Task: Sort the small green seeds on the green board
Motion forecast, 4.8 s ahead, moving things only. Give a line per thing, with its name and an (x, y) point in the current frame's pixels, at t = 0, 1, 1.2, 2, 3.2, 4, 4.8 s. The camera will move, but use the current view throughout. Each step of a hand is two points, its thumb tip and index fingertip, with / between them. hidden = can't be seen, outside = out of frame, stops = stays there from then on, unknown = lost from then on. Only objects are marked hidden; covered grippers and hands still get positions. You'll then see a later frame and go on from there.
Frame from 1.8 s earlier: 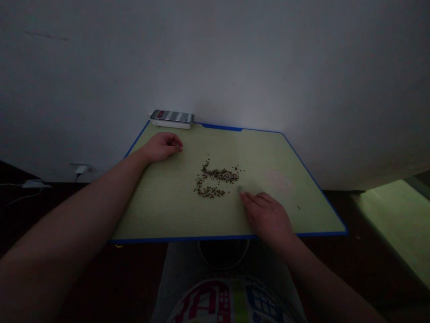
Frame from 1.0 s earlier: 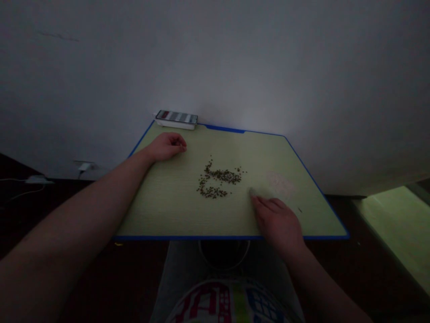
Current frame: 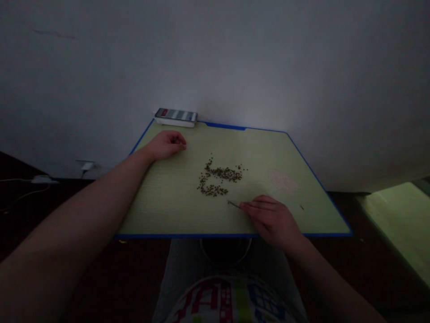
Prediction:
small flat gray scraper: (234, 205) (241, 233) (227, 217) (228, 198) (230, 188) (264, 185) (235, 194)
right hand: (252, 213)/(236, 208) (259, 236)/(242, 232) (246, 226)/(228, 221) (242, 214)/(227, 206) (238, 203)/(228, 194) (270, 194)/(264, 187) (246, 206)/(233, 199)

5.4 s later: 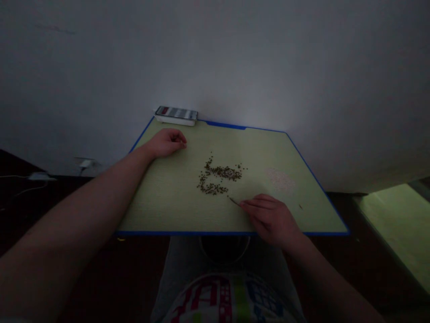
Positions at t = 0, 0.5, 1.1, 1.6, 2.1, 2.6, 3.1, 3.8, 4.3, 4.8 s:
small flat gray scraper: (235, 202) (233, 201) (232, 194) (231, 191) (232, 195) (232, 202) (234, 197) (231, 203) (230, 201) (230, 205)
right hand: (252, 213)/(234, 206) (248, 212)/(234, 206) (247, 205)/(233, 200) (246, 199)/(232, 195) (246, 203)/(231, 200) (248, 213)/(232, 208) (246, 211)/(234, 204) (249, 214)/(233, 209) (247, 209)/(231, 205) (248, 213)/(232, 210)

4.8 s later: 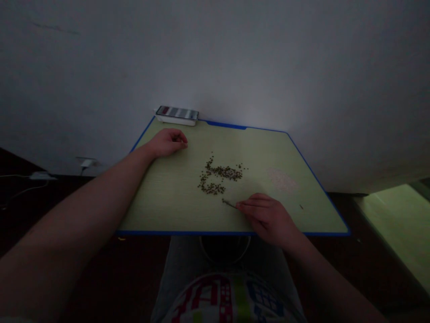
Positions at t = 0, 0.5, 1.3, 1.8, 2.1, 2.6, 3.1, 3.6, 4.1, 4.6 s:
small flat gray scraper: (230, 205) (222, 204) (228, 236) (209, 226) (232, 237) (217, 203) (234, 198) (226, 196) (230, 191) (225, 188)
right hand: (248, 213)/(232, 210) (239, 209)/(222, 207) (250, 246)/(234, 244) (228, 227)/(212, 229) (253, 241)/(237, 240) (229, 220)/(215, 210) (247, 216)/(231, 204) (237, 209)/(224, 199) (241, 207)/(229, 196) (234, 202)/(223, 192)

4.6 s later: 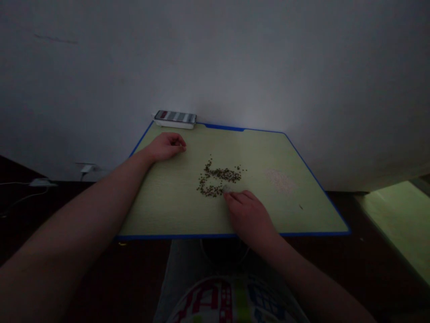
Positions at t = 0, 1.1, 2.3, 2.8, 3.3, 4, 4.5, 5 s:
small flat gray scraper: (224, 190) (239, 185) (257, 178) (238, 196) (231, 201) (220, 211) (233, 209) (225, 206)
right hand: (233, 204)/(222, 194) (245, 199)/(237, 187) (262, 187)/(254, 180) (253, 208)/(238, 201) (248, 211)/(233, 204) (231, 230)/(219, 220) (245, 225)/(233, 216) (238, 220)/(226, 211)

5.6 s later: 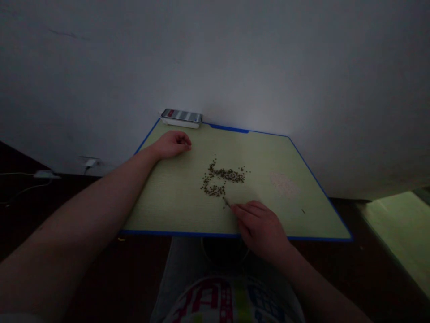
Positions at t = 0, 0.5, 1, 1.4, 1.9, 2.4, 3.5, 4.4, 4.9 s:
small flat gray scraper: (228, 203) (223, 204) (220, 229) (233, 238) (226, 220) (230, 201) (243, 198) (243, 191) (253, 185)
right hand: (239, 215)/(229, 208) (239, 213)/(223, 209) (240, 237)/(222, 235) (253, 243)/(238, 240) (243, 231)/(228, 225) (240, 218)/(227, 207) (247, 214)/(239, 203) (245, 205)/(238, 195) (257, 198)/(249, 188)

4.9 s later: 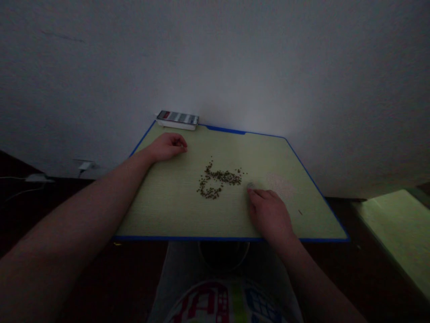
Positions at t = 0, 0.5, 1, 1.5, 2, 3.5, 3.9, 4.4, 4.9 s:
small flat gray scraper: (250, 187) (254, 195) (227, 192) (219, 199) (234, 205) (232, 211) (229, 218) (232, 208) (224, 211)
right hand: (254, 199)/(247, 190) (261, 211)/(251, 201) (241, 201)/(228, 195) (236, 207)/(220, 201) (250, 216)/(235, 208) (251, 220)/(232, 211) (246, 232)/(230, 219) (246, 225)/(231, 210) (240, 227)/(226, 213)

